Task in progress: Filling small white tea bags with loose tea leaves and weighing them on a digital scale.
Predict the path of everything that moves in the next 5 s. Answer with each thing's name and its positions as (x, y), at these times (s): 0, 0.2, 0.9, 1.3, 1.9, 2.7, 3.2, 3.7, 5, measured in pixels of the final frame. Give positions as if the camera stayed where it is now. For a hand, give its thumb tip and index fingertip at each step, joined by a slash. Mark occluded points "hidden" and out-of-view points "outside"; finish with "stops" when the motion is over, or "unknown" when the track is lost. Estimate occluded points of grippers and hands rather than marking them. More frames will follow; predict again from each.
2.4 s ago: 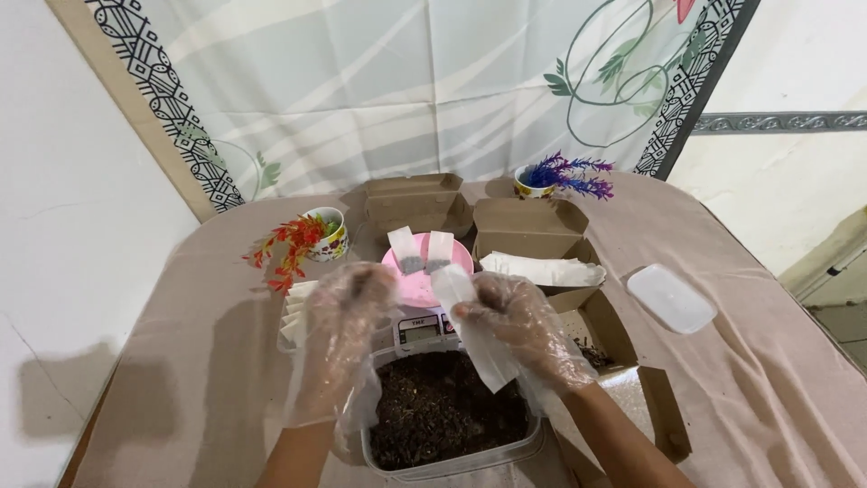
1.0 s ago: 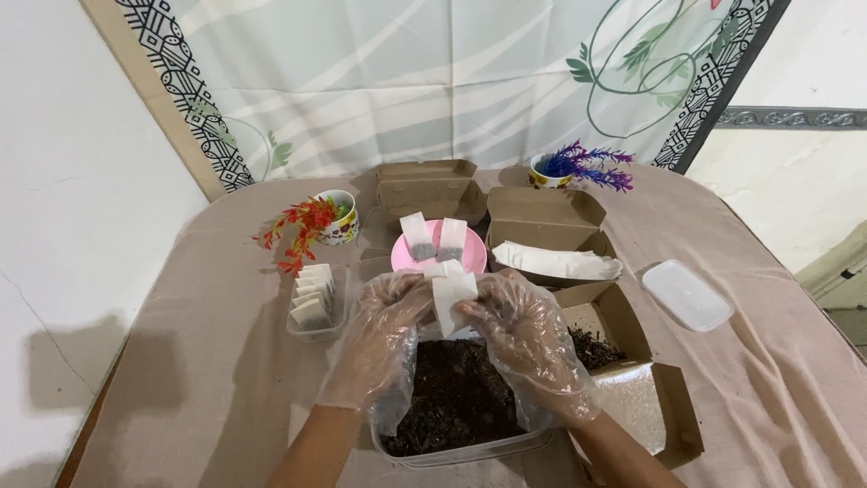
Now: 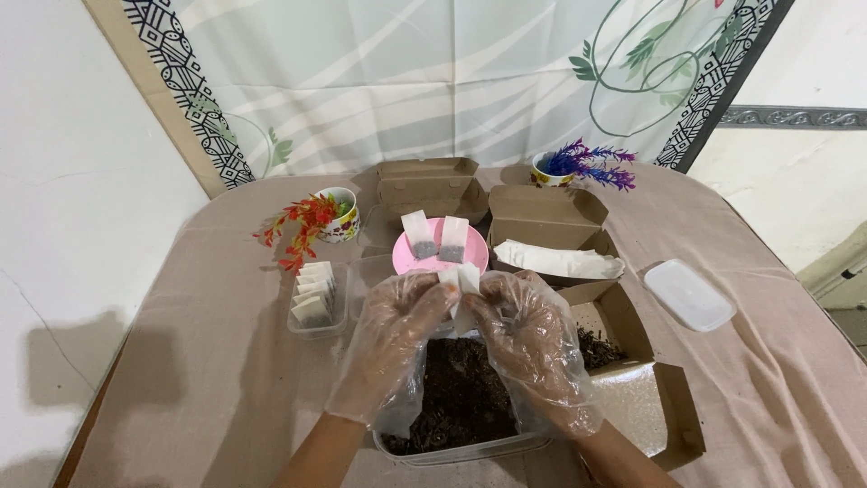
small white tea bag: (459, 282) (457, 285) (467, 310) (465, 320) (481, 311) (478, 337) (466, 289) (467, 279) (472, 277)
left hand: (448, 290)/(451, 319) (459, 291)/(470, 290) (461, 290)/(452, 312) (473, 286)/(462, 312) (466, 294)/(456, 308) (461, 310)/(453, 321) (478, 318)/(481, 308) (464, 309)/(466, 299) (477, 289)/(474, 305)
right hand: (470, 304)/(478, 294) (466, 303)/(477, 301) (453, 337)/(452, 309) (456, 322)/(460, 296) (471, 302)/(461, 292) (473, 314)/(469, 309) (468, 296)/(486, 313) (467, 304)/(468, 304) (457, 300)/(462, 288)

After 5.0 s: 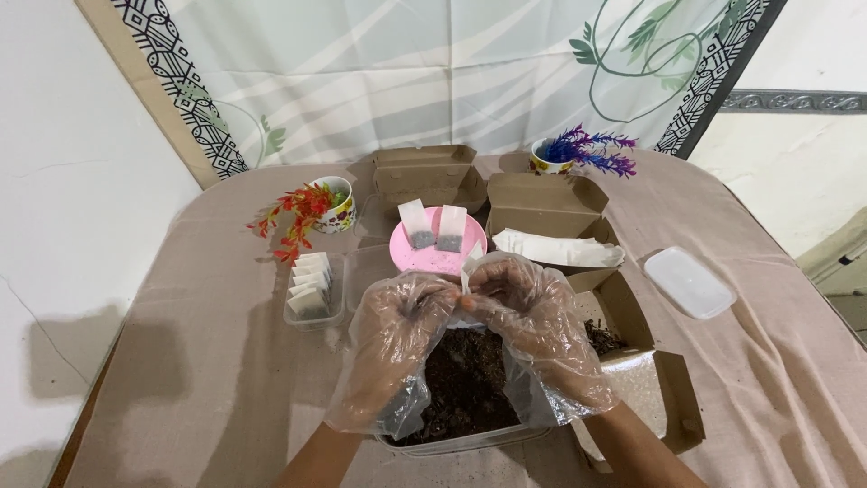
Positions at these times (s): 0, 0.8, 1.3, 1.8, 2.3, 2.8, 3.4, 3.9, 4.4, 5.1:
small white tea bag: (470, 267) (472, 266) (474, 266) (473, 263) (465, 283) (475, 323) (468, 318) (466, 300) (464, 307) (469, 286)
left hand: (475, 279)/(472, 296) (466, 288)/(466, 289) (476, 285)/(469, 285) (463, 300)/(463, 291) (451, 276)/(441, 254) (487, 320)/(478, 277) (477, 298)/(458, 321) (465, 294)/(454, 311) (425, 299)/(447, 296) (447, 310)/(435, 331)
right hand: (455, 291)/(460, 278) (454, 283)/(460, 282) (461, 290)/(463, 282) (461, 302)/(463, 292) (486, 288)/(497, 295) (505, 289)/(485, 291) (468, 311)/(479, 293) (478, 300)/(490, 294) (488, 294)/(493, 289) (496, 286)/(486, 277)

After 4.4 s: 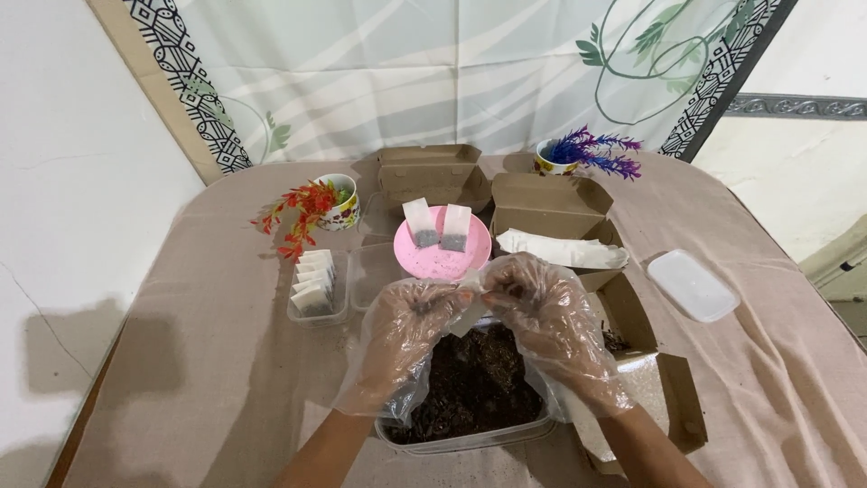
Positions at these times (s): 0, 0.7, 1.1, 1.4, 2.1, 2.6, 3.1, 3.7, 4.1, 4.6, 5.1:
small white tea bag: (467, 306) (474, 285) (479, 288) (481, 288) (476, 285) (463, 272) (448, 265) (446, 273) (447, 274) (450, 278) (452, 280)
left hand: (429, 298)/(450, 295) (451, 309)/(440, 329) (431, 306)/(421, 324) (481, 295)/(473, 297) (468, 282)/(479, 291) (451, 273)/(460, 278) (435, 268)/(437, 269) (430, 284)/(433, 282) (430, 279)/(435, 286) (425, 282)/(437, 282) (421, 293)/(438, 289)
right hand: (492, 293)/(496, 288) (501, 285)/(490, 276) (485, 304)/(494, 306) (482, 300)/(501, 303) (481, 289)/(480, 280) (479, 291)/(491, 285) (521, 297)/(514, 301) (476, 347)/(477, 341) (488, 380)/(486, 366) (472, 366)/(478, 358) (495, 345)/(475, 335)

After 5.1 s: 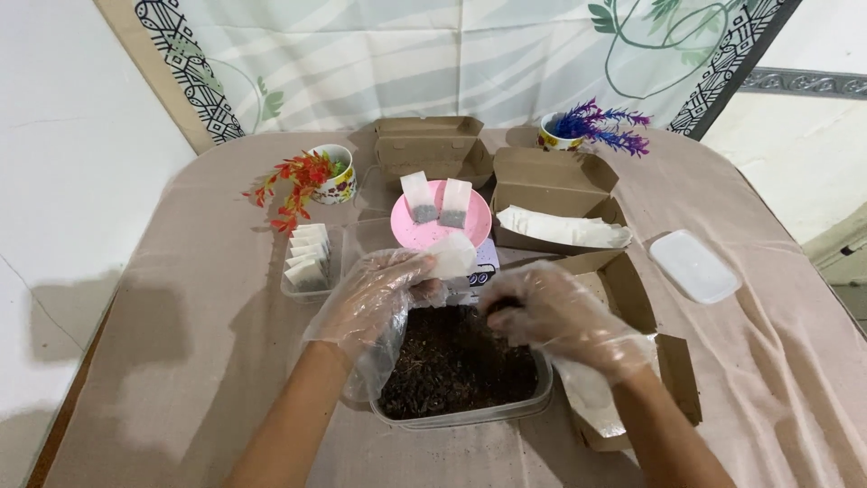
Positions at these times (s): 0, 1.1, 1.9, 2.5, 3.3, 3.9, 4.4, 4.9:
small white tea bag: (451, 256) (466, 301) (470, 306) (447, 277) (449, 280) (464, 302) (464, 307) (457, 295)
left hand: (419, 268)/(436, 266) (442, 302)/(457, 300) (471, 319)/(473, 313) (401, 284)/(441, 289) (417, 284)/(419, 290) (445, 295)/(449, 305) (465, 297)/(463, 309) (435, 302)/(441, 306)
right hand: (494, 323)/(474, 313) (490, 309)/(481, 295) (505, 306)/(483, 302) (502, 337)/(496, 347) (487, 340)/(478, 340) (490, 301)/(486, 297) (489, 306)/(482, 299) (518, 313)/(495, 308)

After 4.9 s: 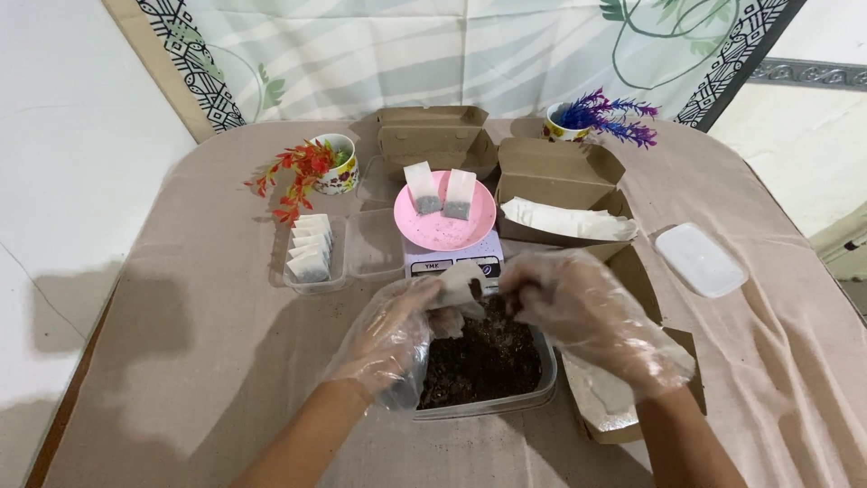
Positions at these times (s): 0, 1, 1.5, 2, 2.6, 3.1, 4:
small white tea bag: (459, 285) (450, 278) (464, 291) (465, 292) (469, 293) (484, 286) (471, 300)
left hand: (437, 292)/(443, 296) (424, 278)/(431, 283) (424, 291)/(436, 289) (420, 305)/(437, 288) (428, 328)/(444, 291) (466, 301)/(466, 309) (462, 290)/(451, 290)
right hand: (521, 302)/(498, 297) (491, 322)/(483, 323) (485, 298)/(481, 294) (497, 299)/(491, 297) (474, 315)/(477, 295) (497, 288)/(492, 276) (481, 317)/(470, 310)

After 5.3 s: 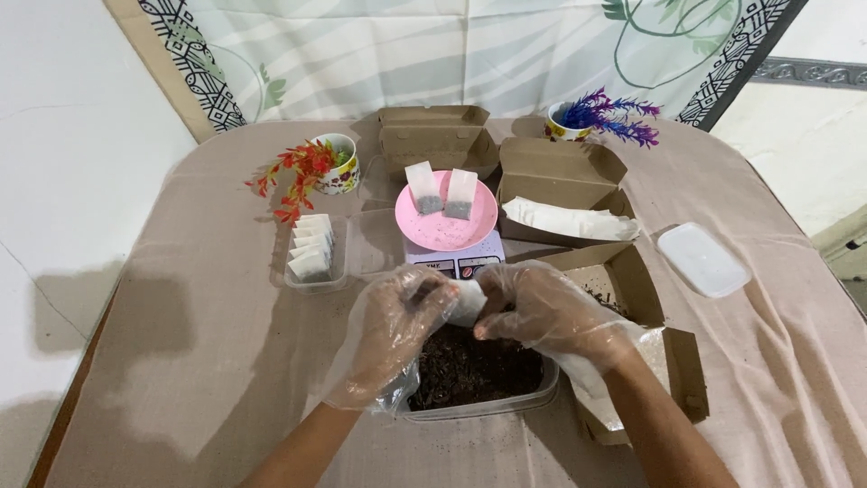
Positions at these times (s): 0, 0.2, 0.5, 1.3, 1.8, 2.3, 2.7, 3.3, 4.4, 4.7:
small white tea bag: (466, 302) (473, 308) (466, 288) (490, 321) (493, 323) (481, 318) (477, 287) (466, 267) (491, 308) (479, 291)
left hand: (455, 284)/(447, 285) (467, 297)/(457, 293) (447, 275)/(442, 278) (438, 258)/(434, 275) (438, 265)/(437, 284) (436, 260)/(438, 276) (439, 262)/(441, 271) (472, 284)/(454, 279) (480, 295)/(473, 271) (471, 310)/(473, 308)
right hand: (486, 321)/(470, 306) (470, 321)/(454, 307) (467, 319)/(456, 301) (525, 318)/(491, 293) (519, 327)/(498, 309) (494, 309)/(489, 306) (488, 311)/(481, 293) (458, 292)/(452, 265) (490, 289)/(485, 297) (482, 293)/(486, 290)

